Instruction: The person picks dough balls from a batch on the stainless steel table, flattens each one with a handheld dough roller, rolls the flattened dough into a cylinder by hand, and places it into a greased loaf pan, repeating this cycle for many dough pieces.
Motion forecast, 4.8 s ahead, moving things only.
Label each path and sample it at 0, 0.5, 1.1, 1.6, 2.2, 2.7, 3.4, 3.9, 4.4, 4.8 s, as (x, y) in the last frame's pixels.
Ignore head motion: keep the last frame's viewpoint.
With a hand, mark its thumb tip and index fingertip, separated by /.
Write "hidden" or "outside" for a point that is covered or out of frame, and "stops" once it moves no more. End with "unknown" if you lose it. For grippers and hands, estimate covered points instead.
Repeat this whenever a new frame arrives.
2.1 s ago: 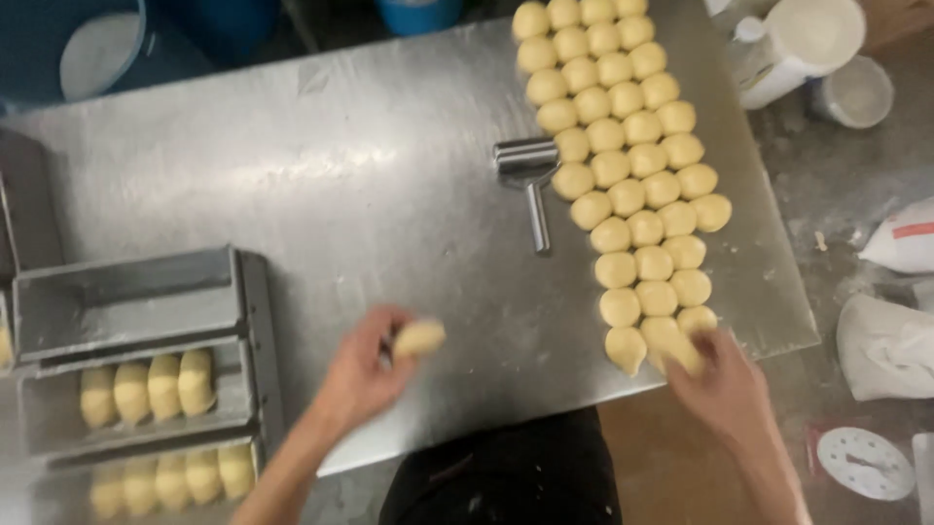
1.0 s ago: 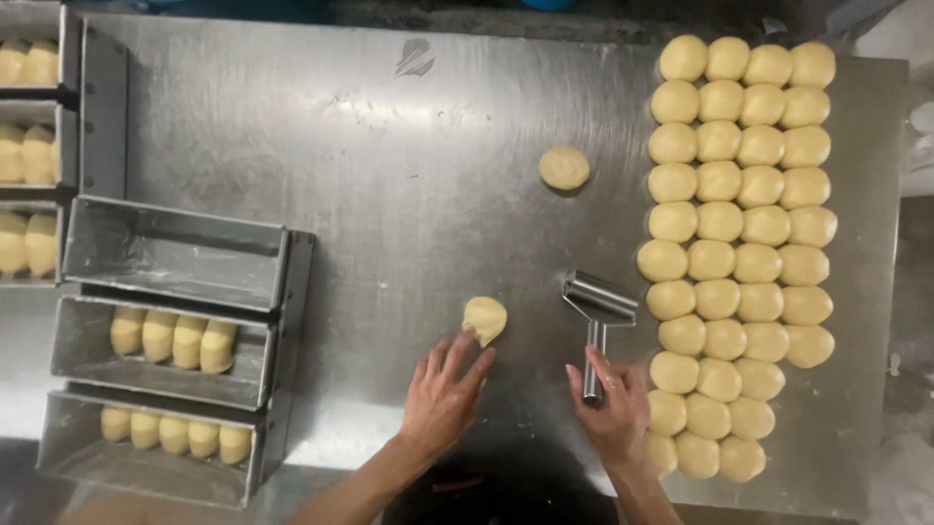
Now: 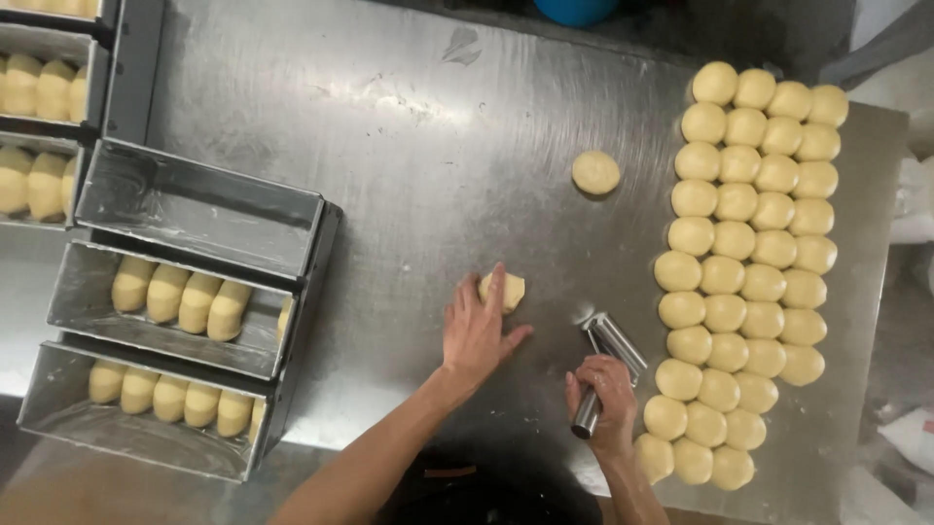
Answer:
steel handheld dough roller: (609, 362) (612, 359) (512, 288) (525, 260) (510, 355) (504, 357) (524, 325) (623, 337) stops
left hand: (526, 326)/(498, 264) (514, 329)/(494, 275) (519, 361)/(506, 311) (523, 375)/(519, 320) (480, 452)/(473, 395) (450, 438)/(435, 392) (472, 408)/(456, 369) (478, 351)/(495, 312) (484, 298)/(496, 263) (493, 285)/(496, 264)
right hand: (569, 369)/(579, 372) (576, 366)/(585, 371) (506, 273)/(507, 296) (524, 245)/(523, 274) (507, 341)/(510, 354) (491, 342)/(494, 358) (517, 319)/(527, 339) (608, 388)/(578, 340) (530, 300)/(531, 273) (525, 294)/(529, 271)

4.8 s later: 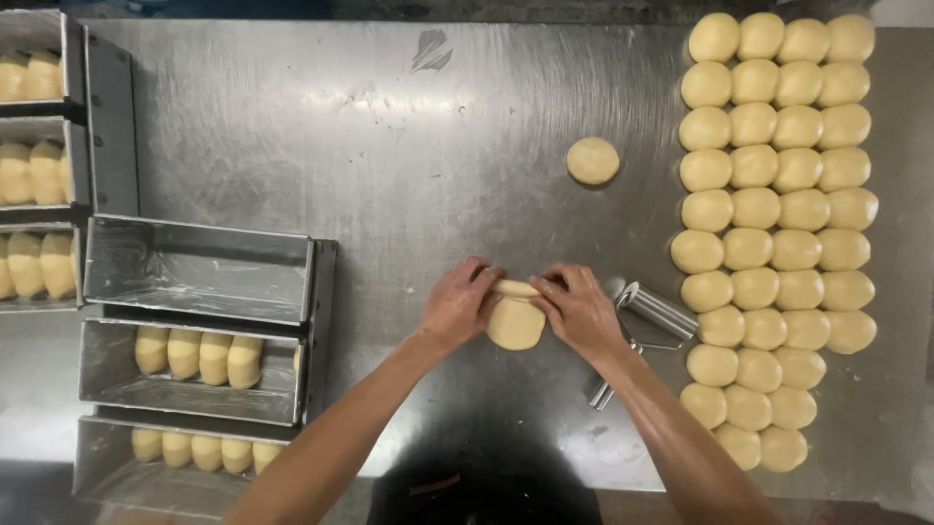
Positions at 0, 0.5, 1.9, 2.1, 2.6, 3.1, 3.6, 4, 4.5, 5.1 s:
steel handheld dough roller: (645, 330) (645, 330) (645, 330) (645, 330) (645, 330) (645, 330) (645, 330) (645, 330) (645, 330) (597, 382)
yellow dough piece: (515, 314) (514, 324) (470, 389) (419, 431) (254, 370) (270, 362) (290, 342) (271, 364) stops
yellow dough piece: (593, 160) (593, 160) (593, 160) (593, 160) (593, 160) (593, 160) (593, 160) (593, 160) (603, 157) (488, 306)
left hand: (499, 298)/(498, 275) (495, 322)/(492, 296) (452, 397)/(467, 387) (378, 444)/(384, 414) (227, 341)/(231, 337) (242, 350)/(245, 350) (277, 366)/(279, 352) (262, 365)/(257, 369) (616, 199)/(637, 144) (492, 340)/(509, 295)
right hand: (533, 302)/(535, 278) (534, 334)/(538, 308) (463, 423)/(469, 398) (403, 437)/(405, 405) (225, 383)/(253, 367) (244, 383)/(273, 379) (312, 439)/(341, 413) (482, 407)/(492, 378) (583, 402)/(605, 363) (550, 414)/(560, 403)

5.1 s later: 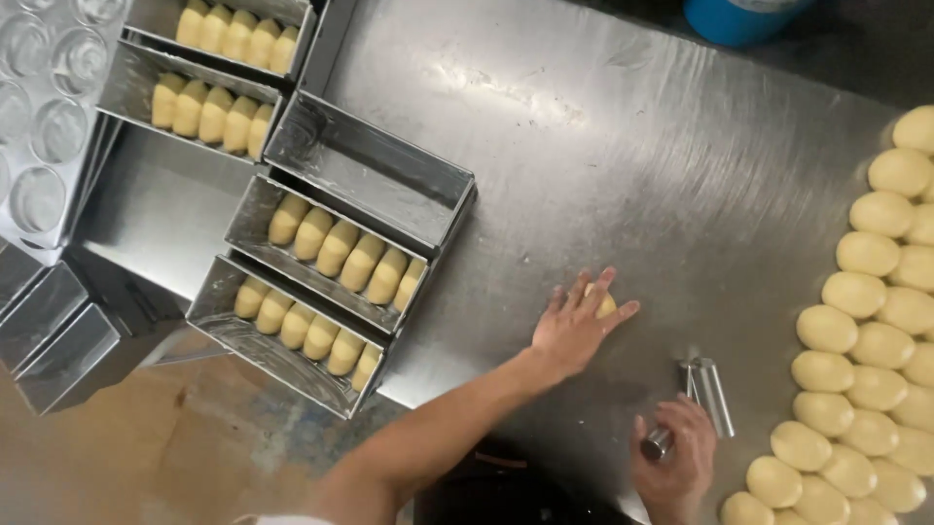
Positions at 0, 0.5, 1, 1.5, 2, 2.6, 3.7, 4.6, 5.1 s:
steel handheld dough roller: (693, 410) (681, 414) (618, 293) (630, 262) (632, 268) (594, 364) (720, 327) stops
yellow dough piece: (598, 302) (600, 300) (589, 290) (589, 282) (594, 281) (591, 287) (598, 297) (591, 314) (591, 321)
left hand: (590, 335)/(626, 298) (599, 356)/(600, 296) (593, 373)/(595, 320) (595, 378)/(599, 321) (593, 384)/(602, 327) (527, 444)/(537, 389) (618, 264)/(632, 226) (589, 308)/(596, 277) (573, 324)/(586, 300)
right hand: (633, 422)/(653, 414) (680, 411)/(671, 422) (617, 274)/(610, 292) (629, 242)/(625, 267) (633, 247)/(623, 271) (601, 354)/(600, 365) (638, 273)/(642, 236) (599, 314)/(614, 299) (593, 337)/(608, 312)

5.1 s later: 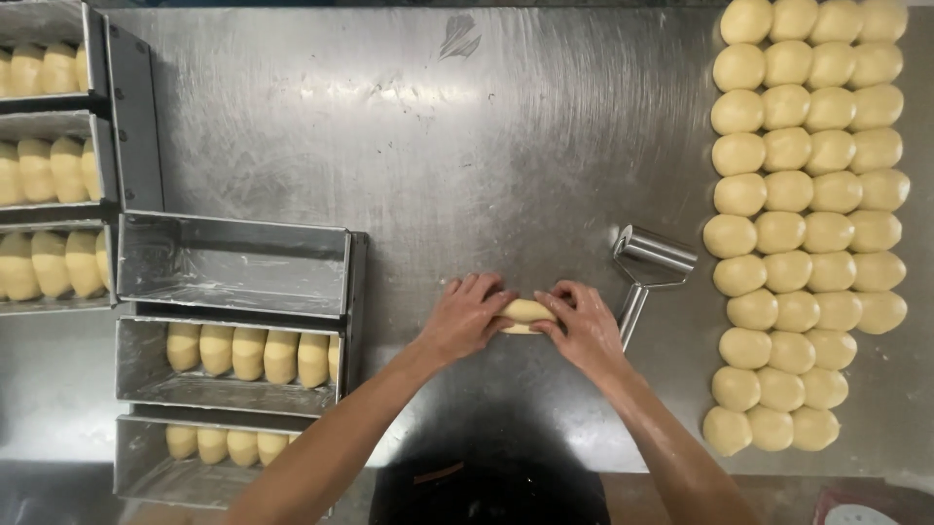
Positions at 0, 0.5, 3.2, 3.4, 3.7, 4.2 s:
yellow dough piece: (525, 314) (525, 336) (179, 258) stops
yellow dough piece: (880, 311) (880, 311) (880, 311) (880, 311) (880, 311) (929, 335)
left hand: (510, 324)/(513, 296) (514, 349)/(511, 321) unknown
right hand: (533, 328)/(538, 298) (525, 351)/(527, 320) (341, 402)/(348, 383) (507, 429)/(512, 412) (823, 381)/(829, 370) (902, 350)/(926, 340)

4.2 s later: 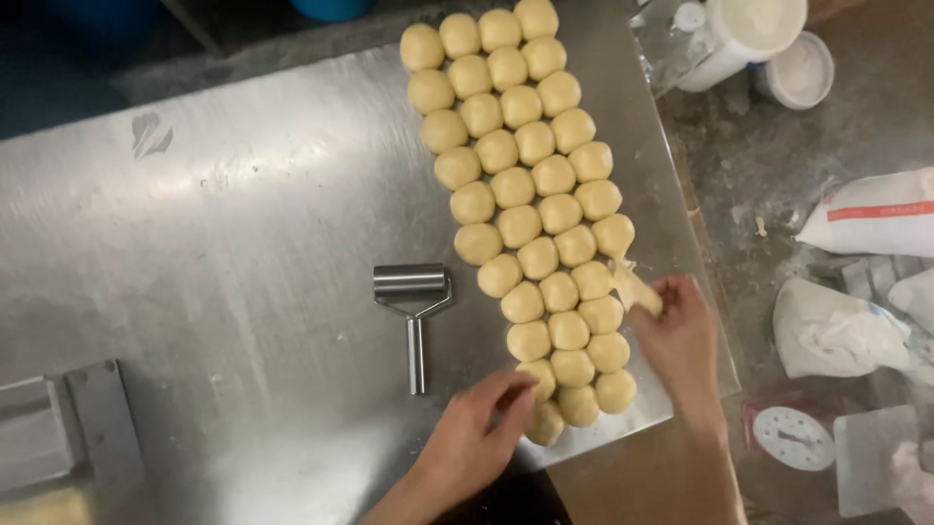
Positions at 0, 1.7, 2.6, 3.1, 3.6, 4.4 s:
steel handheld dough roller: (412, 300) (412, 300) (412, 300) (402, 417) (397, 427) (390, 398)
yellow dough piece: (638, 290) (259, 307) (307, 269) (290, 381) (274, 388) (280, 391)
yellow dough piece: (613, 233) hidden (339, 241) stops
left hand: (529, 401)/(531, 384) (459, 446)/(453, 378) (326, 297)/(301, 248) (329, 421)/(286, 355) (316, 411)/(263, 368) (342, 429)/(303, 388)

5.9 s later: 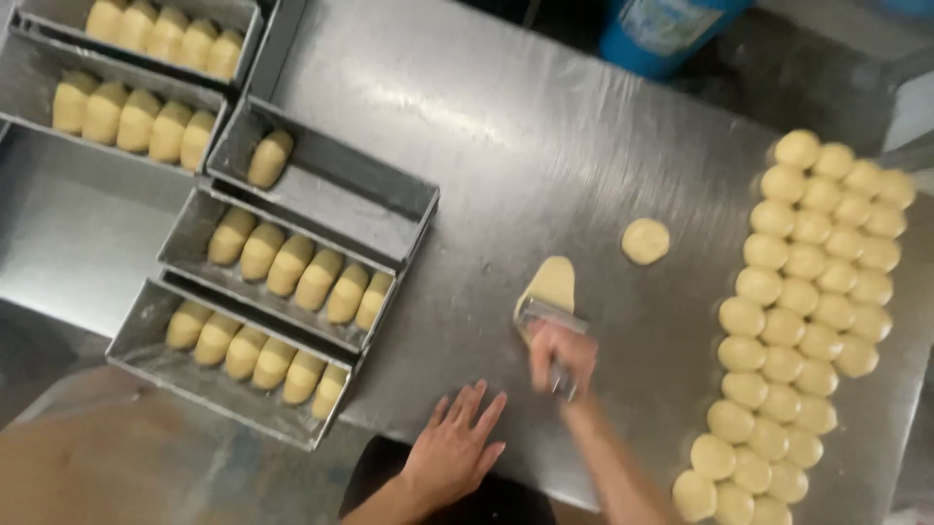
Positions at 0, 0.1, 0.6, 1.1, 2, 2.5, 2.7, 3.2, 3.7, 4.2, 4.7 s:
steel handheld dough roller: (553, 331) (542, 359) (688, 338) stops
yellow dough piece: (547, 299) (547, 299) (547, 299) (562, 323) (560, 339) (562, 342) (563, 352) (527, 374) (501, 369) (437, 298) (419, 220)
left hand: (499, 445)/(497, 395) (499, 435)/(494, 390) (542, 344)/(546, 301) (546, 311)/(547, 291) (550, 337)/(547, 317) (552, 358)/(547, 337) (552, 367)/(551, 337) (510, 393)/(514, 406) (491, 396)/(498, 365) (419, 322)/(424, 288) (428, 221)/(421, 203)
right hand: (544, 333)/(546, 351) (533, 365)/(534, 382) (634, 367)/(615, 334) (583, 310)/(577, 294) (573, 343)/(576, 325) (565, 359)/(567, 335) (559, 368)/(565, 336) (530, 384)/(535, 361) (502, 407)/(525, 362) (504, 390)/(526, 336) (455, 439)/(469, 421)

